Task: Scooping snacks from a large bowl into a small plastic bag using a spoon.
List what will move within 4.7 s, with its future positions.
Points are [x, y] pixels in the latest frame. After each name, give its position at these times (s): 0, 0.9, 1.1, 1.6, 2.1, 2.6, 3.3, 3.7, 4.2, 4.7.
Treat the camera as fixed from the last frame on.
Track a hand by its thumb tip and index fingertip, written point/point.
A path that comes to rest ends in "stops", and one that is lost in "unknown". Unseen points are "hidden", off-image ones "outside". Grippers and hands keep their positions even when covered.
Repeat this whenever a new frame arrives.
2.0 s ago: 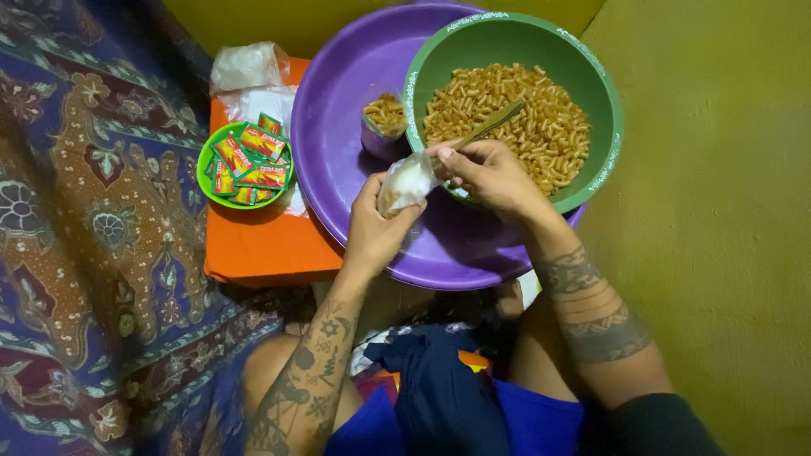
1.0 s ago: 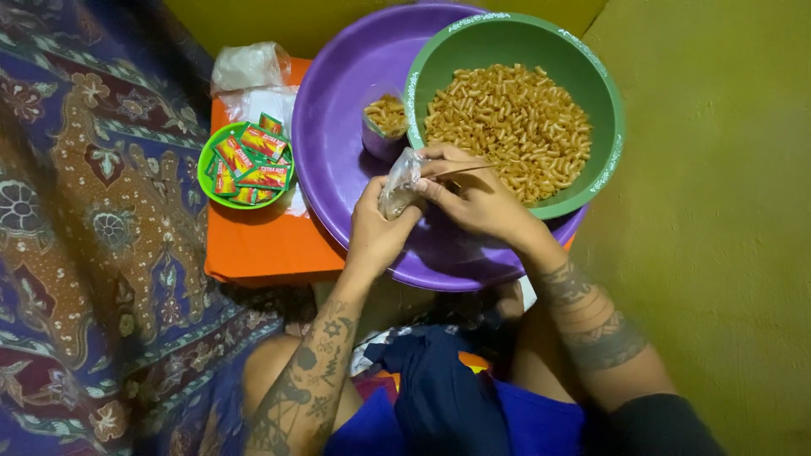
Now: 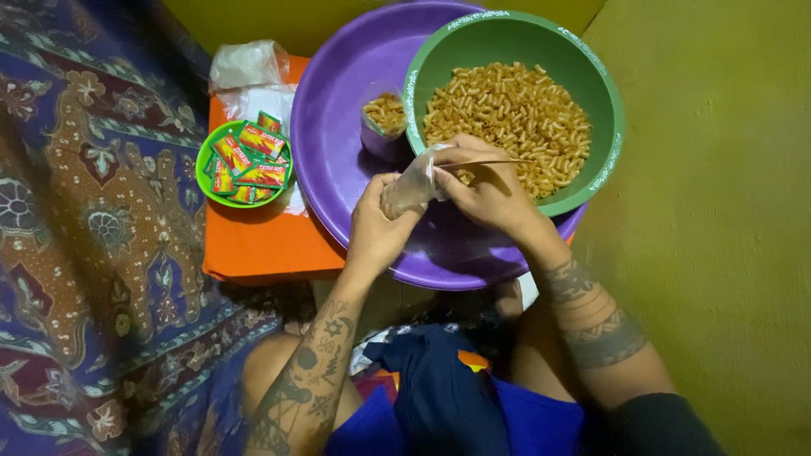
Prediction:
metal spoon: [469, 163] [460, 176] [463, 171] [465, 175] [464, 178] [459, 180] [466, 173] [471, 174] [465, 176] [457, 183]
right hand: [435, 174]/[425, 166] [423, 186]/[424, 178] [433, 174]/[427, 168] [428, 180]/[426, 176] [425, 184]/[426, 182] [425, 187]/[427, 183] [435, 176]/[430, 175] [432, 176]/[432, 178] [432, 182]/[437, 186] [418, 191]/[421, 192]

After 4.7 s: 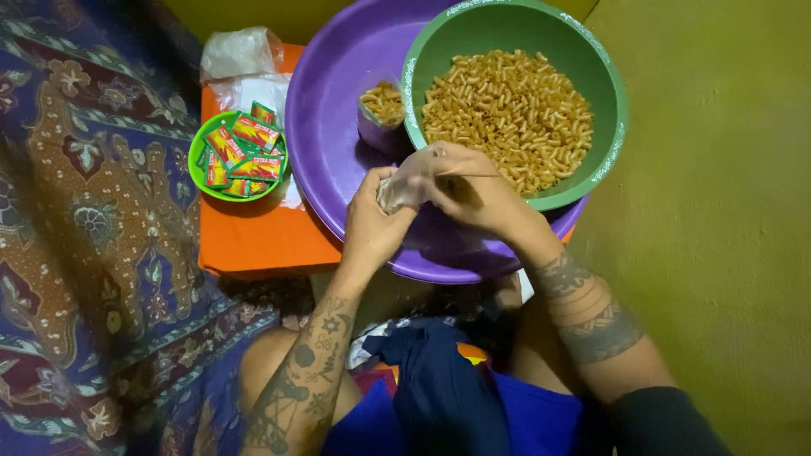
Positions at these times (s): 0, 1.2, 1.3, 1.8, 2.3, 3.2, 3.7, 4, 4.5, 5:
metal spoon: [451, 175] [451, 174] [451, 174] [449, 174] [450, 177] [456, 172] [457, 178] [467, 176] [468, 179] [457, 176]
left hand: [417, 204]/[404, 177] [444, 221]/[418, 182] [439, 218]/[415, 182] [416, 207]/[399, 176] [416, 197]/[398, 172] [411, 205]/[397, 172] stops
right hand: [412, 183]/[415, 184] [413, 176]/[408, 172] [409, 180]/[407, 176] [401, 181]/[402, 172] [401, 185]/[400, 180] [407, 178]/[404, 174] [405, 181]/[408, 184] [406, 173]/[408, 170] [415, 170]/[410, 167] [415, 177]/[409, 175]

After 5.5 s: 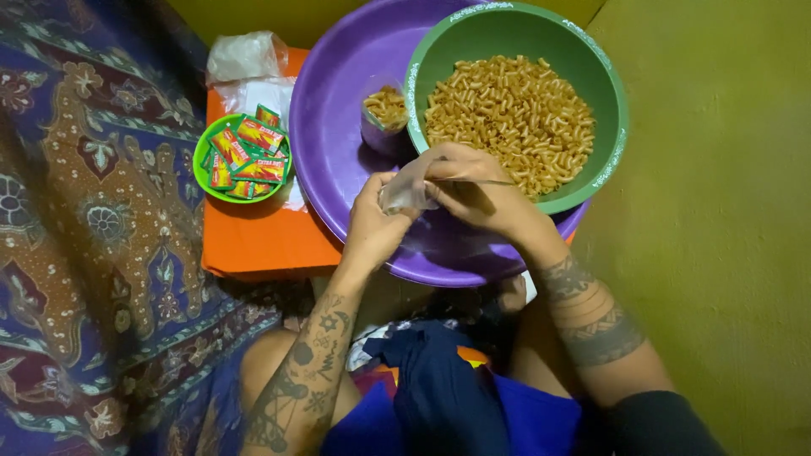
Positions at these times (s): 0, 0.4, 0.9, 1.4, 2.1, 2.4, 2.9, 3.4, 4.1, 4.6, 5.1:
small clear plastic bag: [407, 185] [404, 183] [409, 186] [410, 190] [406, 184] [407, 184] [384, 172] [382, 174] [329, 155] [371, 167] [403, 178]
metal spoon: [459, 181] [449, 183] [450, 182] [463, 177] [458, 183] [469, 171] [490, 140] [490, 136] [501, 120] stops
left hand: [415, 212]/[406, 179] [416, 209]/[406, 183] [428, 195]/[409, 180] [423, 215]/[409, 184] [414, 210]/[403, 180] [415, 209]/[406, 181] [393, 196]/[374, 166] [392, 197]/[374, 174] [376, 178]/[359, 171] [401, 197]/[372, 175] [414, 205]/[394, 188]
right hand: [418, 184]/[422, 187] [416, 190]/[412, 185] [412, 191]/[417, 191] [418, 177]/[414, 178] [412, 187]/[407, 181] [424, 170]/[416, 165] [460, 135]/[448, 125] [476, 152]/[476, 147] [477, 137]/[470, 138] [476, 133]/[469, 128] [477, 132]/[467, 128]

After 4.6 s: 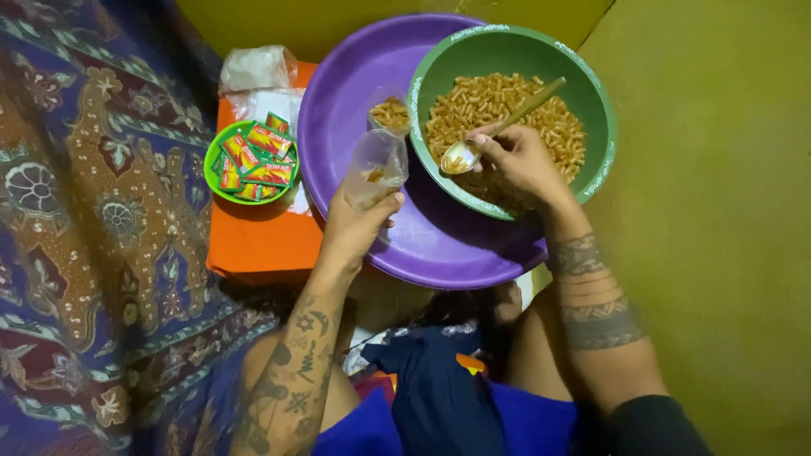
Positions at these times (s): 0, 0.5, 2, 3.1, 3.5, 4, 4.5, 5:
small clear plastic bag: [375, 168] [405, 180] [414, 189] stops
metal spoon: [499, 127] [504, 128] [467, 164] [463, 189] stops
left hand: [404, 197]/[376, 176] [416, 207]/[396, 189] [437, 221]/[413, 180] [425, 216]/[411, 178] [425, 214]/[414, 178] [425, 214]/[414, 180] [428, 215]/[415, 186] [421, 217]/[413, 185]
right hand: [477, 139]/[469, 134] [477, 138]/[468, 133] [436, 174]/[431, 166] [427, 186]/[429, 189] [425, 181]/[424, 177] stops

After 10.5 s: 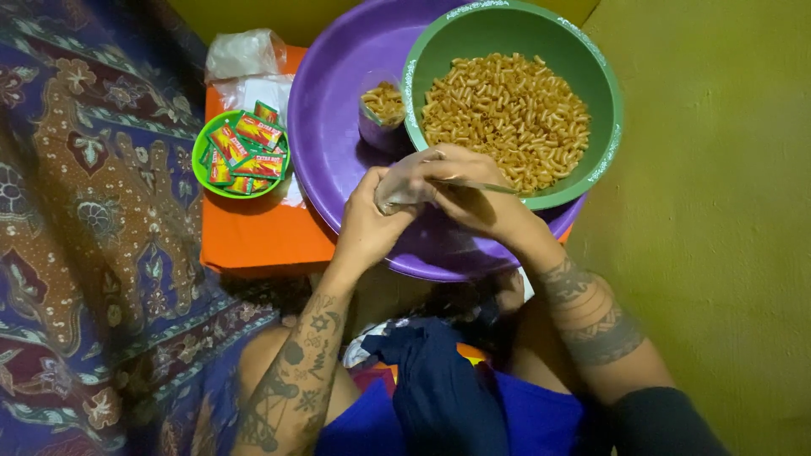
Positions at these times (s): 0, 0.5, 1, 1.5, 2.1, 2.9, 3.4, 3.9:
metal spoon: [461, 184] [464, 177] [462, 181] [460, 181] [472, 177] [464, 173] [483, 175] [487, 131]
right hand: [413, 182]/[412, 180] [418, 178]/[420, 180] [414, 180]/[423, 185] [417, 186]/[427, 190] [417, 178]/[416, 170] [416, 177]/[413, 170] [424, 166]/[417, 158] [471, 128]/[459, 122]

